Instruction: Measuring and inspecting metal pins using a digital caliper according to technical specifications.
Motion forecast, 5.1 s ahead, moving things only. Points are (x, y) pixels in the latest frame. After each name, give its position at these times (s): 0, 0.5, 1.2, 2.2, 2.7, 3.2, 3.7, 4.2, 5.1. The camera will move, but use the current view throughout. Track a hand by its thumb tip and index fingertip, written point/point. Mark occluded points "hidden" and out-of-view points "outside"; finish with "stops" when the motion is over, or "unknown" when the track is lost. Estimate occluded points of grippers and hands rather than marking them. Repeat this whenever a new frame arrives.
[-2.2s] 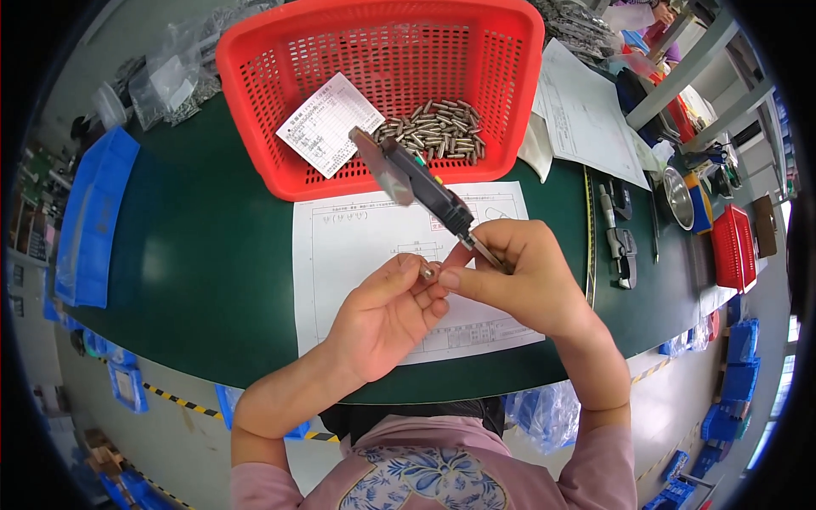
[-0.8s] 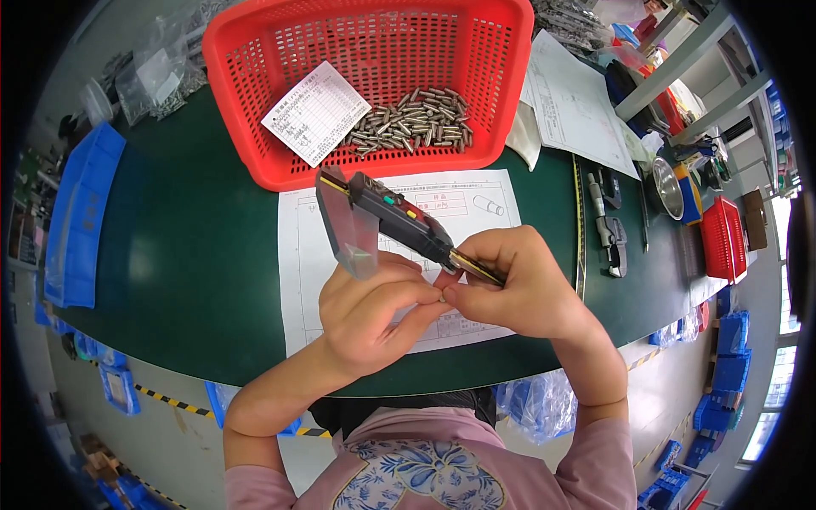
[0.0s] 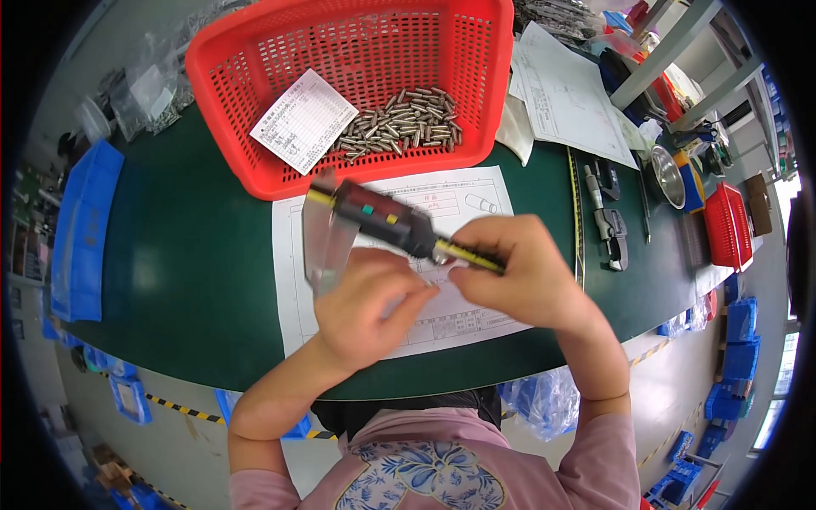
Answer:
digital caliper: (398, 227) (545, 199) (506, 262) (463, 280) (462, 279) (462, 278) (463, 272) (497, 248) (486, 255)
metal pin: (393, 248) (358, 201) (429, 324) (420, 329) (418, 325) (416, 323) (418, 318) (414, 319) (422, 317)
left hand: (422, 290)/(420, 286) (351, 207)/(346, 195) (422, 337)/(417, 323) (413, 337)/(404, 327) (410, 332)/(401, 327) (403, 326)/(396, 323) (415, 325)/(406, 307) (410, 325)/(401, 318) (418, 326)/(408, 312)
right hand: (455, 278)/(453, 266) (532, 230)/(584, 224) (518, 281)/(532, 223) (500, 294)/(517, 262) (502, 293)/(505, 255) (500, 291)/(514, 260) (501, 291)/(518, 261) (519, 275)/(519, 237) (507, 280)/(524, 250)

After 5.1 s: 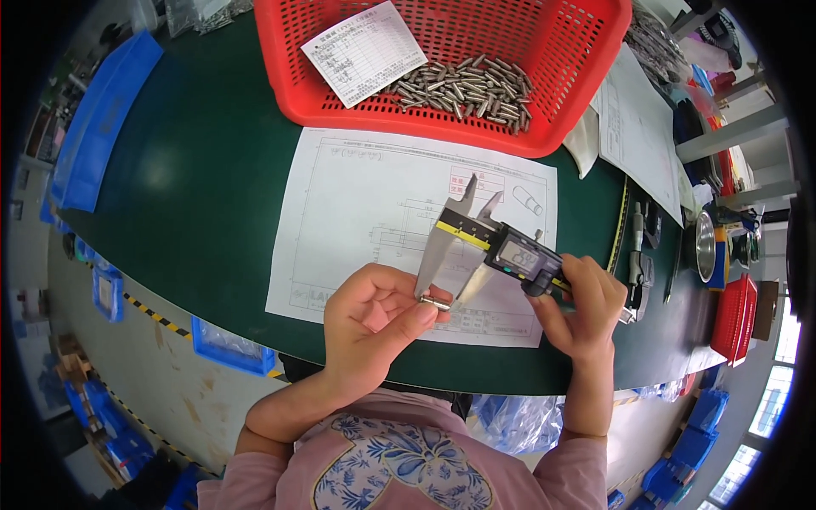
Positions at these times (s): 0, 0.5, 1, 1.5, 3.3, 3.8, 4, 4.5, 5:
digital caliper: (519, 256) (508, 258) (513, 261) (624, 203) (552, 228) (545, 229) (533, 230) (612, 196) (611, 194)
metal pin: hidden hidden hidden hidden (467, 239) (466, 245) (460, 243) (427, 134) hidden
left hand: (428, 312)/(422, 292) (418, 308)/(416, 279) (420, 309)/(417, 288) (406, 89)/(409, 79) (452, 248)/(457, 225) (454, 256)/(457, 219) (460, 258)/(452, 224) (425, 144)/(424, 131) (460, 101)/(455, 92)
right hand: (532, 290)/(561, 265) (529, 293)/(558, 271) (533, 294)/(560, 264) (614, 245)/(639, 228) (552, 271)/(579, 244) (550, 272)/(582, 256) (545, 271)/(576, 255) (601, 246)/(627, 224) (607, 243)/(634, 223)

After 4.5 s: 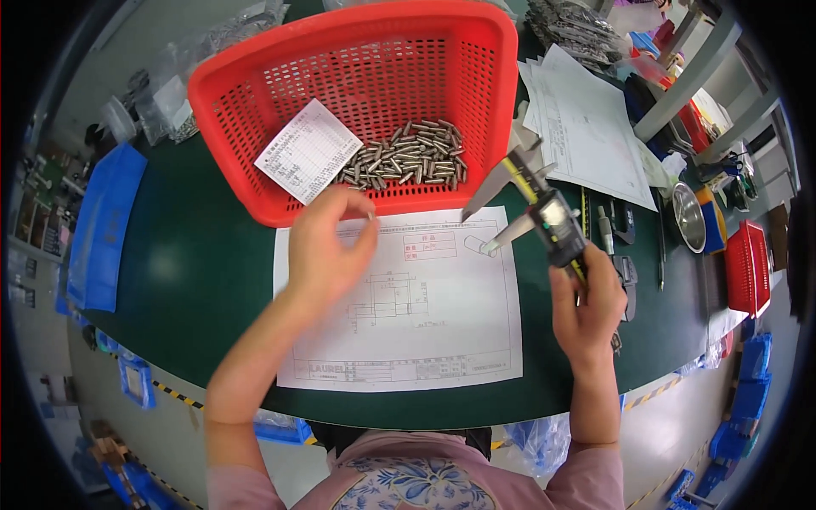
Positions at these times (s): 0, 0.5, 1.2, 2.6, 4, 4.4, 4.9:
digital caliper: (553, 219) (553, 218) (504, 264) (549, 223) (505, 261) (498, 266) (513, 254)
metal pin: hidden (397, 168) (419, 295) hidden hidden hidden hidden
left hand: (372, 225)/(368, 215) (400, 172)/(393, 165) (411, 303)/(407, 284) (370, 171)/(373, 160) (410, 302)/(411, 284) (413, 309)/(411, 278) (409, 305)/(399, 288)
right hand: (555, 269)/(575, 241) (562, 265)/(583, 237) (518, 300)/(534, 266) (556, 271)/(577, 250) (513, 300)/(537, 277) (510, 302)/(538, 286) (520, 294)/(538, 266)

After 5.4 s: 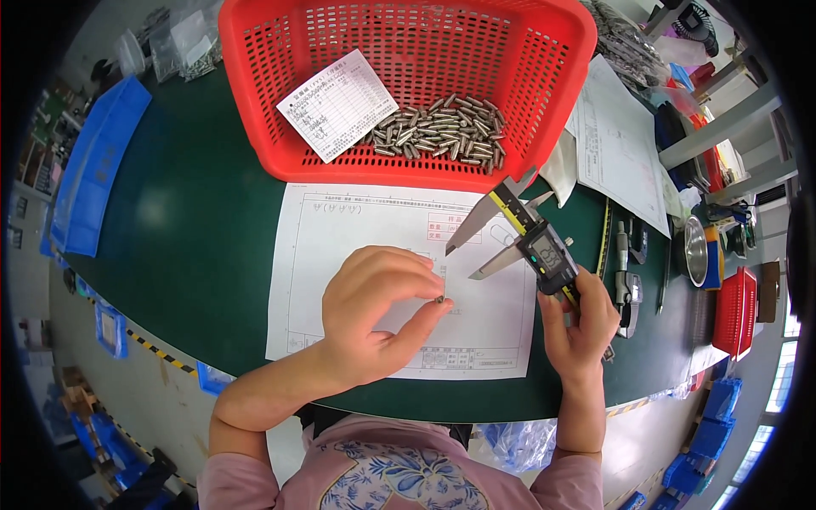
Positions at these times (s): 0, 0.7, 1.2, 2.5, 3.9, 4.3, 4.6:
digital caliper: (544, 252) (543, 251) (547, 257) (503, 275) (546, 259) (540, 267) (532, 268)
metal pin: hidden hidden hidden hidden (461, 281) (452, 292) (452, 295)
left hand: (439, 301)/(434, 293) (438, 300)/(424, 296) (446, 309)/(424, 316) (437, 301)/(435, 275) (455, 287)/(454, 274) (449, 302)/(446, 283) (448, 306)/(444, 286)
right hand: (546, 291)/(568, 270) (543, 292)/(569, 270) (546, 296)/(570, 271) (521, 311)/(551, 293) (557, 292)/(583, 261) (546, 298)/(569, 268) (544, 302)/(571, 285)

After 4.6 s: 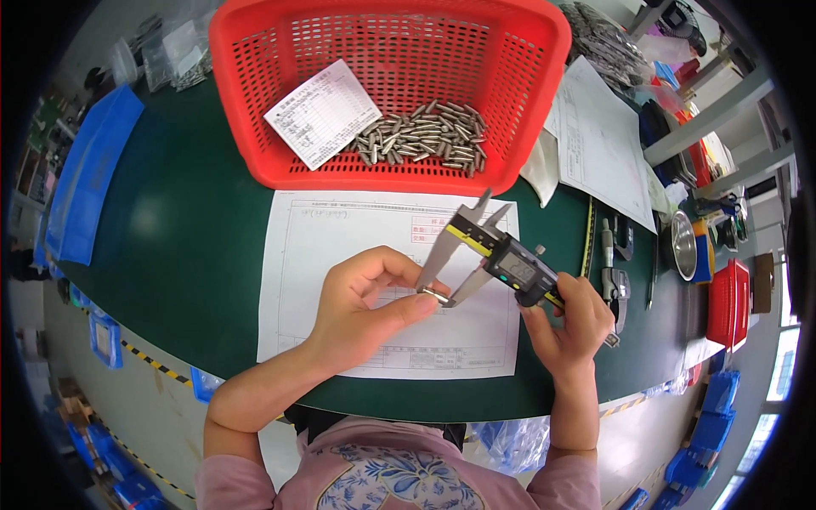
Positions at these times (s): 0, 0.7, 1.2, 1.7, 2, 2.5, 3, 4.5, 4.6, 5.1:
digital caliper: (515, 266) (513, 268) (508, 253) (567, 227) (557, 233) (521, 259) (517, 261) (543, 238) (528, 248) (511, 266)
metal pin: (435, 295) (431, 297) (423, 279) hidden hidden hidden hidden hidden hidden hidden
metal pin: hidden hidden hidden hidden (444, 210) (437, 276) (437, 285) hidden hidden hidden
metal pin: hidden hidden hidden hidden hidden hidden hidden (427, 223) (424, 257) (430, 284)
left hand: (431, 305)/(427, 286) (424, 310)/(420, 283) (416, 279)/(411, 262) (421, 148)/(430, 141) (439, 217)/(436, 202) (428, 286)/(429, 264) (427, 293)/(426, 268) (422, 232)/(424, 209) (421, 268)/(423, 243) (423, 291)/(424, 274)
right hand: (528, 300)/(554, 282) (522, 300)/(552, 280) (526, 289)/(549, 259) (568, 268)/(593, 243) (559, 272)/(584, 246) (526, 294)/(551, 261) (514, 302)/(549, 280) (547, 280)/(569, 253) (535, 289)/(557, 258) (517, 300)/(539, 265)

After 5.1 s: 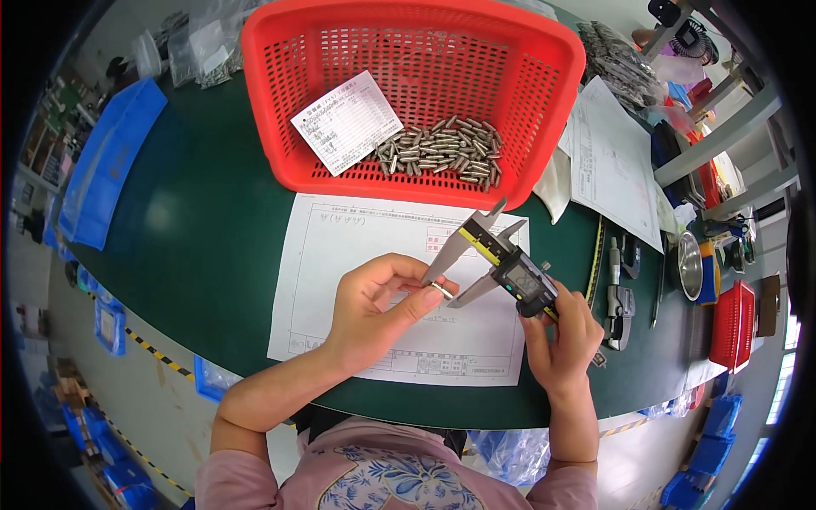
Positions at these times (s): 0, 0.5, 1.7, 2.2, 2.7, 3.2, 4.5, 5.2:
digital caliper: (520, 278) hidden (542, 264) (534, 266) (530, 264) (569, 246) (522, 270) (517, 277)
metal pin: (442, 291) (438, 288) (430, 296) (437, 317) (433, 309) (413, 209) hidden hidden
left hand: (436, 297)/(437, 281) (433, 293)/(434, 278) (432, 305)/(430, 288) (434, 318)/(433, 308) (439, 315)/(432, 298) (418, 218)/(402, 209) (425, 287)/(428, 274) (425, 297)/(426, 286)

